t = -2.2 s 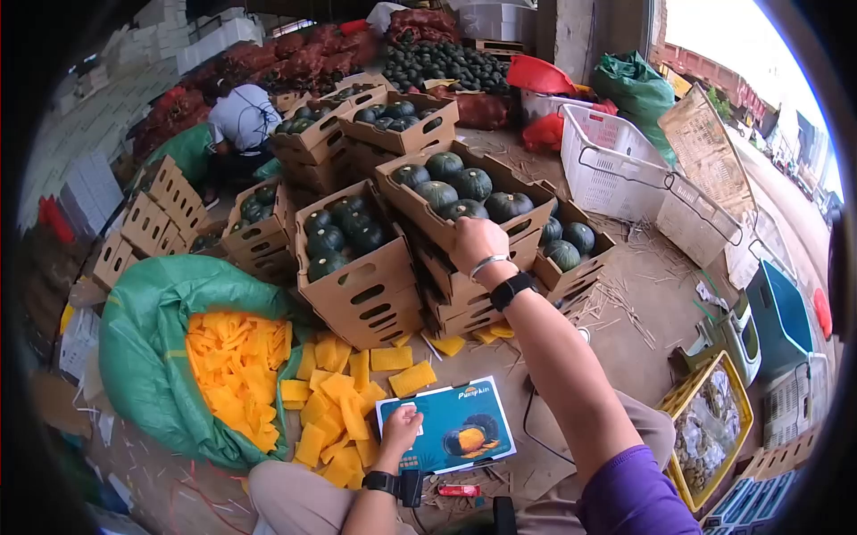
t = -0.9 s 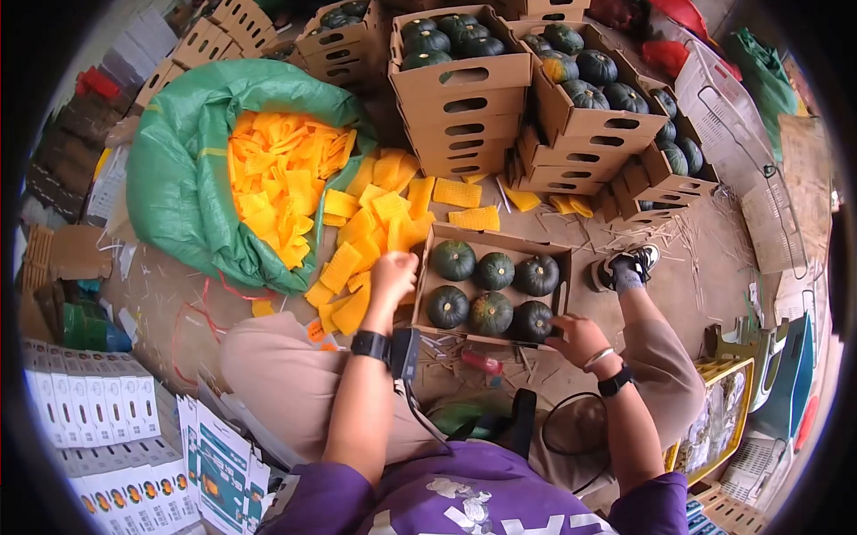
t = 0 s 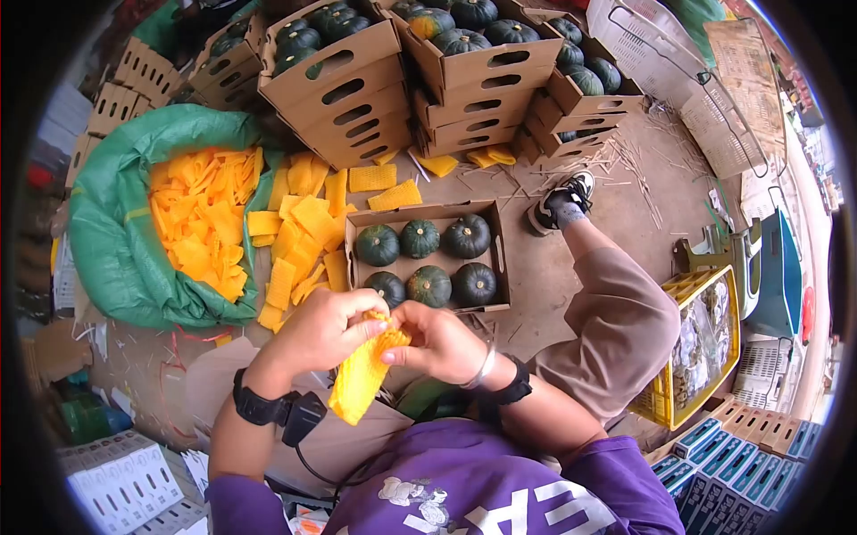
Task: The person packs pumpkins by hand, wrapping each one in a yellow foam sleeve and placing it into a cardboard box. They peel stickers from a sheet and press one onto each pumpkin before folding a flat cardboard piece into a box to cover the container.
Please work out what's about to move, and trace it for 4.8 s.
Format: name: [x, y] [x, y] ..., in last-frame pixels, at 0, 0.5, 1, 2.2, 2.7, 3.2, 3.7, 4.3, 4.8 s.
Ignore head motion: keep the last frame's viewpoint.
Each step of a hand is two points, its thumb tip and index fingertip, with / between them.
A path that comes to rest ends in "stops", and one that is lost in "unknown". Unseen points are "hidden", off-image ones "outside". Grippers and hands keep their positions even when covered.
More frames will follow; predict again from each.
dark green pumpkin: [467, 237] [467, 237] [449, 253] [473, 240] [465, 233] stops
small speckled green pumpkin: [419, 238] [419, 238] [419, 238] [419, 238] [419, 238] [419, 238] [419, 238] [408, 232] [399, 296]
yellow foam sleeve: [364, 370] [426, 304] [399, 262] [485, 237] [465, 235] stops
yellow foam sleeve: [395, 197] [395, 197] [395, 197] [395, 197] [400, 195] [412, 249] [436, 289] [355, 257] [394, 263]
left hand: [383, 325]/[379, 320] [426, 311]/[433, 291] [410, 265]/[409, 240] [487, 260]/[487, 218] [402, 174]/[402, 161] [421, 218]/[431, 194] [423, 309]/[423, 296] [363, 253]/[360, 233] [378, 286]/[396, 257]
right hand: [387, 358]/[386, 334] [439, 293]/[433, 280] [463, 237]/[457, 221] [495, 241]/[504, 227] [473, 251]/[475, 217] [454, 226]/[463, 201] [466, 254]/[455, 254] [409, 245]/[408, 207] [420, 256]/[415, 267]

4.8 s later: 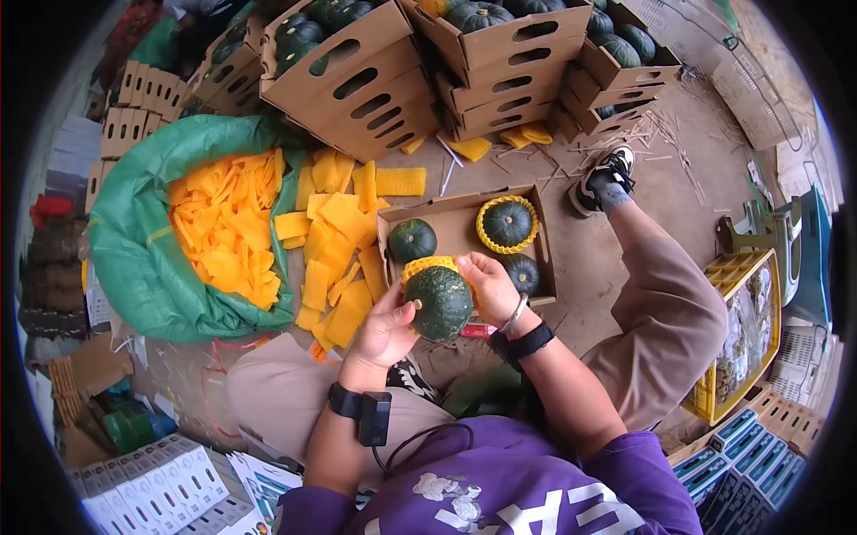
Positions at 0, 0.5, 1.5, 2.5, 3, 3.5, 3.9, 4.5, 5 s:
small speckled green pumpkin: [438, 302] [447, 295] [456, 228] stops
dark green pumpkin: [411, 241] [411, 241] [411, 241] [411, 241] [411, 241] [411, 241] [395, 234] [412, 317] [414, 310]
yellow foam sleeve: [431, 267] [454, 292] [456, 231] stops
yellow foam sleeve: [400, 181] [400, 181] [409, 174] [349, 160] [439, 371] [428, 307] [346, 272] [390, 283] [415, 311]
left hand: [414, 305]/[432, 266] [466, 311]/[435, 252] [405, 167]/[411, 157] [348, 177]/[332, 167] [442, 351]/[446, 323] [420, 325]/[415, 300] [352, 274]/[346, 258] [381, 331]/[399, 283] [415, 322]/[388, 284]
right hand: [459, 259]/[453, 271] [471, 257]/[444, 260] [497, 233]/[490, 205] [444, 278]/[444, 260] [453, 342]/[449, 319] [449, 296]/[455, 287] [394, 248]/[390, 219] [413, 279]/[393, 286] [441, 270]/[414, 269]

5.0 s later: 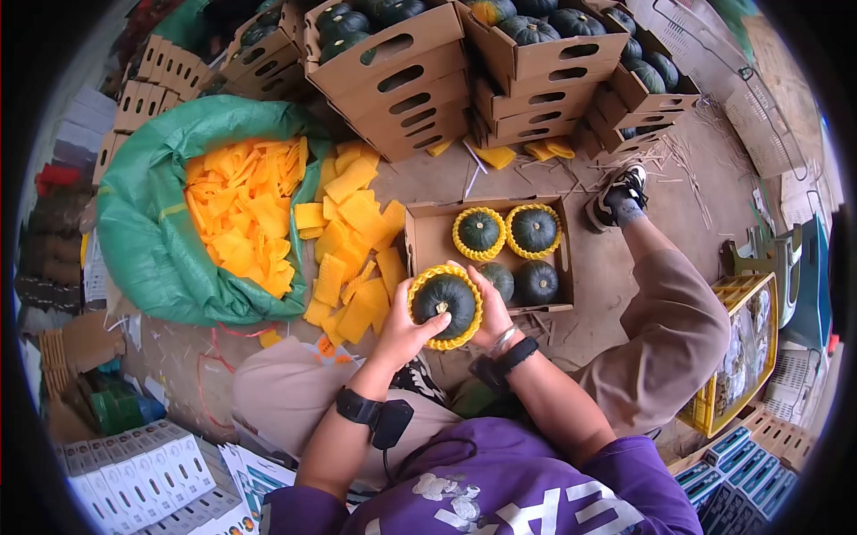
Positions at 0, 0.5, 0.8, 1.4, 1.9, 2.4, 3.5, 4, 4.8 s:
dark green pumpkin: [443, 306] [427, 233] [433, 234] stops
dark green pumpkin: [536, 282] [536, 282] [536, 282] [536, 282] [536, 282] [536, 282] [488, 322] [538, 281] [537, 270]
yellow foam sleeve: [443, 308] [432, 233] stops
yellow foam sleeve: hidden hidden hidden [391, 221] [453, 357] [487, 328] [493, 326] [545, 287] [538, 266]
left hand: [446, 318]/[419, 279] [445, 253]/[440, 213] [456, 247]/[447, 212] [393, 220]/[387, 206] [485, 323]/[468, 306] [486, 339]/[483, 314] [500, 332]/[479, 287] [561, 298]/[560, 261] [373, 227]/[370, 220]
right hand: [473, 269]/[446, 266] [467, 238]/[464, 223] [469, 251]/[461, 221] [471, 293]/[469, 257] [480, 348]/[478, 327] [516, 321]/[517, 311] [523, 308]/[519, 285] [579, 281]/[593, 267] [528, 281]/[517, 262]

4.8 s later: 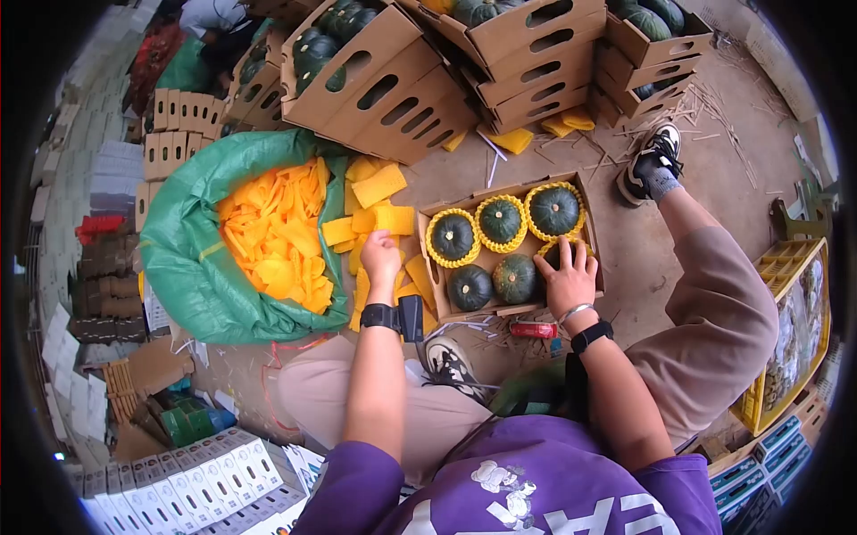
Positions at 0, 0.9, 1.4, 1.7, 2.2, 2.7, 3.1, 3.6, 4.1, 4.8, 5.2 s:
green pumpkin with orange patch: [516, 278] [516, 278] [516, 278] [514, 279] [471, 318] [488, 351] [485, 336] [515, 274] [511, 275] stops
yellow foam sleeve: [383, 219] [430, 360] [479, 337] [437, 305] [458, 307] [472, 319] [484, 337] [524, 282] [510, 271] stops
yellow foam sleeve: hidden hidden hidden hidden hidden hidden hidden hidden hidden [454, 322] [492, 351]
left hand: [393, 238]/[389, 230] [445, 317]/[436, 315] [457, 340]/[453, 324] [437, 309]/[440, 294] [479, 335]/[470, 295] [458, 368]/[476, 318] [477, 344]/[470, 317] [535, 292]/[528, 249] [525, 293]/[521, 249] [445, 289]/[434, 278] [466, 383]/[476, 363]
right hand: [552, 275]/[539, 256] [456, 349]/[456, 319] [513, 334]/[519, 326] [496, 293]/[498, 275] [467, 320]/[473, 300] [492, 318]/[471, 320] [509, 301]/[481, 304] [547, 279]/[541, 261] [529, 274]/[523, 249] [469, 299]/[472, 251] [504, 302]/[498, 310]

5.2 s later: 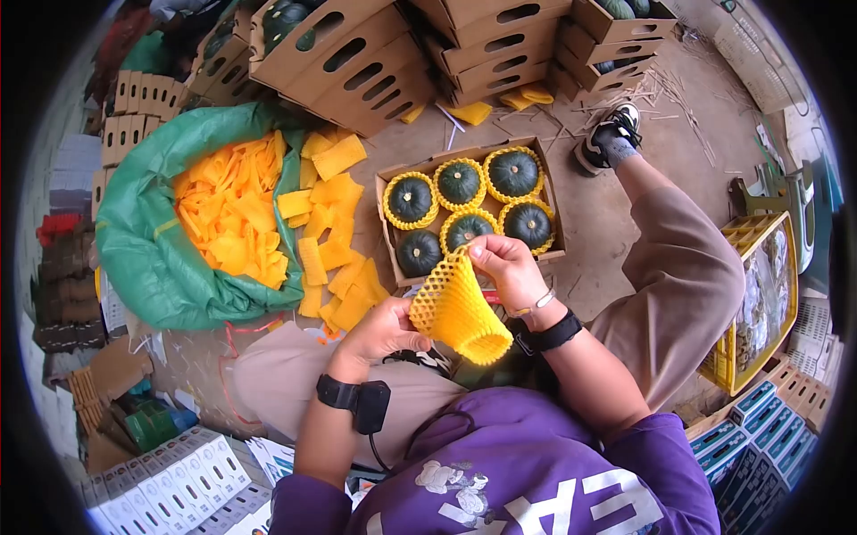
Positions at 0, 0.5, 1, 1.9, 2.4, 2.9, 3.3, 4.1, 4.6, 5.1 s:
shallow cardboard tray: [469, 210] [469, 210] [469, 210] [469, 210] [469, 210] [469, 210] [470, 210] [486, 195] [480, 201] [469, 214]
dark green pumpkin: [419, 253] [419, 253] [390, 260] [431, 308] [420, 246] [425, 242] [426, 256] stops
yellow foam sleeve: [458, 308] [413, 284] [376, 257] [443, 303] [425, 246] [429, 242] [427, 256] stops
white sheet of orange stickers: hidden hidden hidden hidden hidden hidden hidden [301, 432] [341, 370] [171, 405]
left hand: [435, 337]/[444, 317] [403, 286]/[411, 269] [399, 274]/[379, 240] [451, 342]/[443, 269] [430, 265]/[428, 226] [443, 254]/[422, 218] [400, 245]/[381, 240] [231, 457]/[232, 448] [343, 387]/[333, 393] [218, 424]/[210, 416]
right hand: [471, 249]/[465, 259] [422, 276]/[424, 265] [387, 287]/[377, 229] [438, 258]/[414, 273] [455, 245]/[450, 228] [458, 246]/[450, 226] [543, 213]/[550, 210] [555, 180]/[560, 176] [546, 199]/[564, 178] [343, 343]/[342, 321]

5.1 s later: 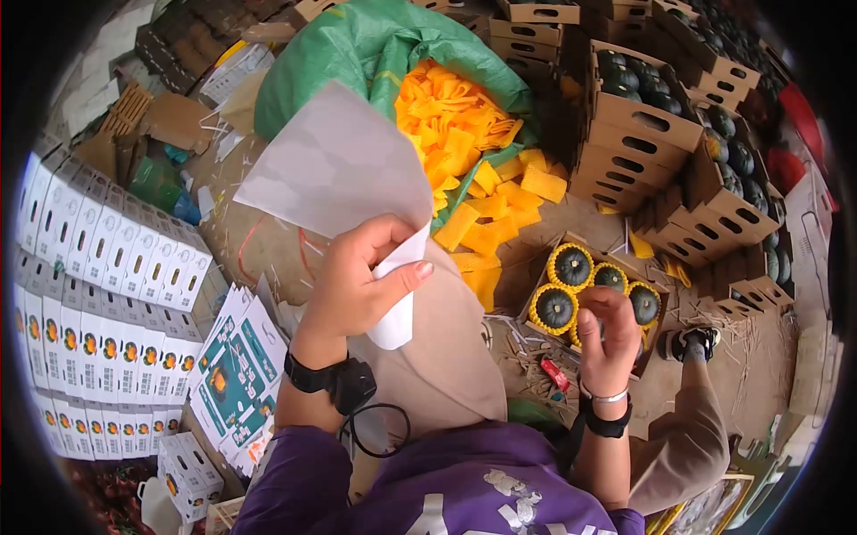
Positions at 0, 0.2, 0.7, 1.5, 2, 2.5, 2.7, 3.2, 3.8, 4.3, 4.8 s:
white sheet of orange stickers: [355, 194] [541, 269] [502, 286] [527, 301] [542, 324] [538, 309] [546, 298] [556, 294] [571, 307] [575, 293] [579, 322]
orange sticker: hidden hidden [595, 274] [579, 261] stops
orange sticker: hidden hidden hidden [561, 223] [584, 266] [621, 271] [613, 272] [618, 278] stops
orange sticker: hidden hidden hidden hidden hidden hidden hidden [580, 306] [575, 316] [593, 300] [612, 318]
left hand: [429, 267]/[418, 251] [578, 334]/[581, 314] [508, 263]/[493, 277] [523, 302]/[544, 273] [558, 299]/[567, 285] [552, 281]/[550, 282] [559, 279]/[557, 281] [560, 280]/[580, 261] [550, 285]/[566, 273] [567, 278]/[581, 266] [553, 296]/[569, 282]
right hand: [577, 314]/[591, 300] [569, 328]/[592, 301] [595, 273]/[599, 272] [555, 266]/[559, 244] [585, 277]/[577, 279] [609, 283]/[611, 282] [605, 280]/[614, 265] [583, 288]/[593, 267] [639, 306]/[641, 304] [610, 306]/[626, 280] [620, 323]/[613, 327]

